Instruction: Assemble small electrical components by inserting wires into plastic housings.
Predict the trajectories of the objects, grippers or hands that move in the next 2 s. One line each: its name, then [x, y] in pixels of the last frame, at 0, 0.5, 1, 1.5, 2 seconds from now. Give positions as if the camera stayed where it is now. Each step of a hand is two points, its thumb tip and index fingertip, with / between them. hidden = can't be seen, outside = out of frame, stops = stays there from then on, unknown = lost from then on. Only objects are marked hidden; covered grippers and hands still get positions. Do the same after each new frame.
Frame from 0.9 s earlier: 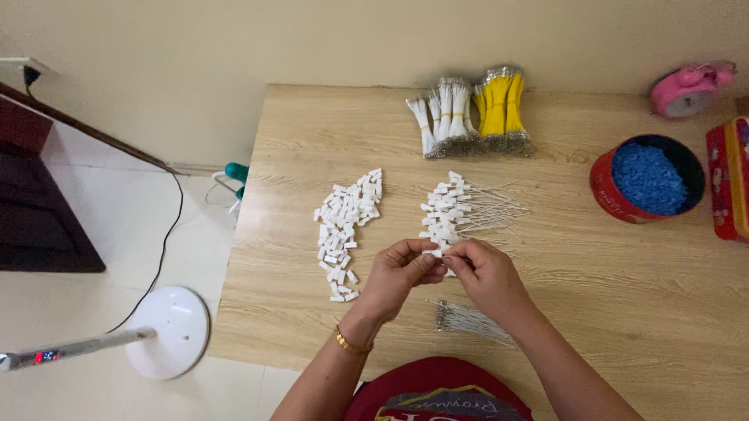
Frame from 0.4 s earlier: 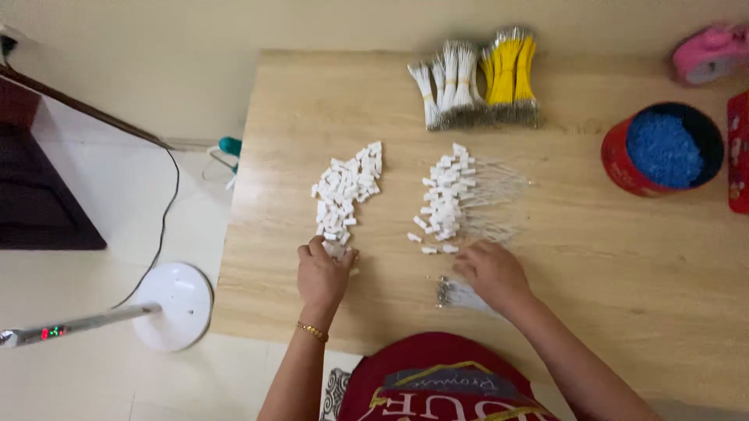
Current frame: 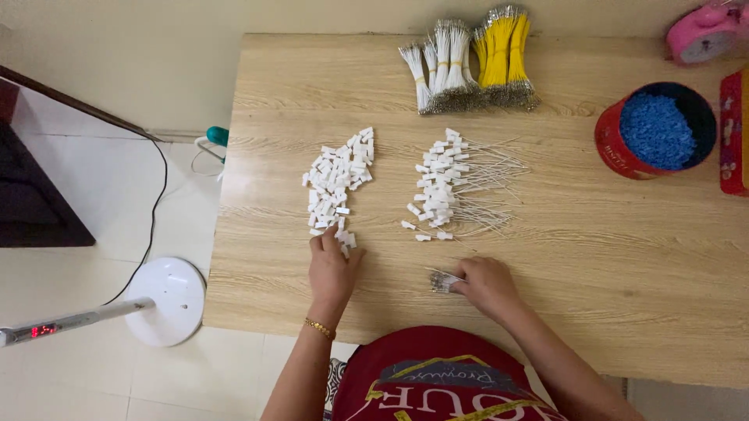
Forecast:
loose bunch of white wires with metal tips: [452, 282] [472, 294] stops
left hand: [364, 255]/[336, 228] [452, 288]/[451, 283] [449, 296]/[440, 293] [448, 299]/[450, 276] [452, 244]/[462, 214]
right hand: [456, 289]/[461, 281] [465, 273]/[465, 273] [463, 271]/[465, 270] [478, 247]/[469, 248] [461, 268]/[455, 265]

